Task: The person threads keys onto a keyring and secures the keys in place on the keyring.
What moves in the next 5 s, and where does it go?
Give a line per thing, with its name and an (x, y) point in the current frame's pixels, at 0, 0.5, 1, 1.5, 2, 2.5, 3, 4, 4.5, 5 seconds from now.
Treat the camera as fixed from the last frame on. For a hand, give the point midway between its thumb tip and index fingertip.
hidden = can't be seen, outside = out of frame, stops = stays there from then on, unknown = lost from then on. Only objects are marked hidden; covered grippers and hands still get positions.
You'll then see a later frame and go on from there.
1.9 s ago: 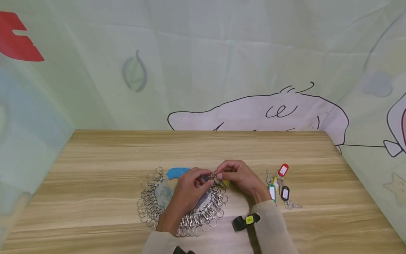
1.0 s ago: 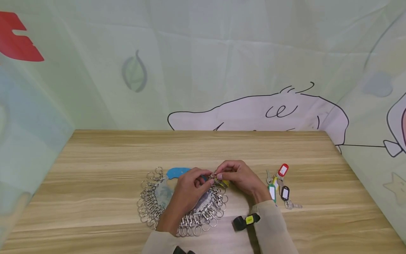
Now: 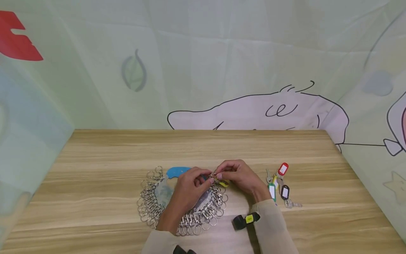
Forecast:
key with yellow tag: (222, 183) (222, 183) (222, 183) (223, 183) (223, 182) (225, 179) (226, 176) stops
left hand: (206, 176) (206, 176) (205, 176) (206, 177) (206, 177) (206, 177) (204, 177) (207, 183) (208, 183) (213, 184)
right hand: (209, 174) (209, 175) (209, 175) (209, 175) (208, 174) (210, 170) (212, 167) (220, 161) (261, 147) (277, 152)

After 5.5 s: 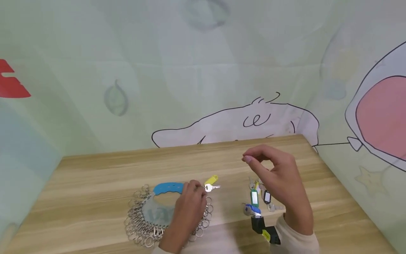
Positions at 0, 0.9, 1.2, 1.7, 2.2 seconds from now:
right hand: (237, 158) (231, 160) (239, 159) (248, 175) (238, 198)

